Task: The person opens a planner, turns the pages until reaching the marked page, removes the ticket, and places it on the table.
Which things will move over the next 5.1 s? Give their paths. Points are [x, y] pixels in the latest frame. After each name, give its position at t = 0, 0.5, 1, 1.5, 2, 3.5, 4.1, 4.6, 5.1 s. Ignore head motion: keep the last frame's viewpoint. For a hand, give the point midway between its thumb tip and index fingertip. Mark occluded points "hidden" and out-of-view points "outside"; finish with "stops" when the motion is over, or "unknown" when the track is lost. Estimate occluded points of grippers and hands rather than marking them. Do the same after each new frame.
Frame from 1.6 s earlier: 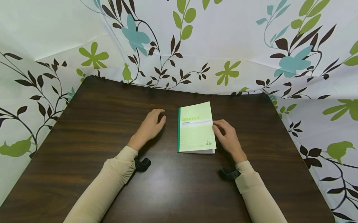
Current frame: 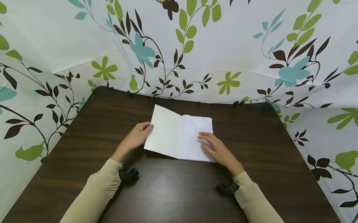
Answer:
right hand: [198, 143] [200, 142] [204, 135] [205, 137] [205, 137] [206, 134] [197, 134] [177, 143] [165, 148]

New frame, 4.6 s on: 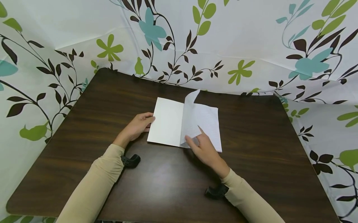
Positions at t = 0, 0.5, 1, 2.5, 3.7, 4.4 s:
right hand: [184, 133] [172, 137] [171, 143] [212, 123] [216, 120] [216, 129]

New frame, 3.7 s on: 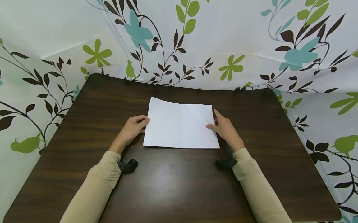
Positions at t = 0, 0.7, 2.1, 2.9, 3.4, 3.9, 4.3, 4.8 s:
right hand: [211, 118] [211, 126] [190, 123] [171, 136] [166, 140] [168, 138] [180, 131] [198, 121]

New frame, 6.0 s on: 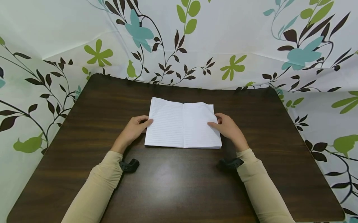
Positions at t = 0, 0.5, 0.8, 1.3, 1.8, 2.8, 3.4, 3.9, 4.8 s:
right hand: [211, 120] [204, 121] [197, 126] [188, 126] [183, 132] [169, 141] [188, 125] [208, 124] [208, 125]

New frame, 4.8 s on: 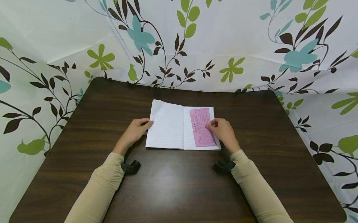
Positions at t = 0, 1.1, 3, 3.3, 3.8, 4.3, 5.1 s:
green notebook planner: [183, 127] [183, 127] [183, 127] [183, 127] [183, 127] [183, 127] [199, 127]
pink paper ticket: [202, 127] [230, 122] [235, 129] stops
left hand: [151, 122] [151, 122] [151, 122] [150, 121] [150, 121] [151, 121] [187, 110]
right hand: [208, 126] [237, 118] [242, 122] [221, 124] [213, 127] stops

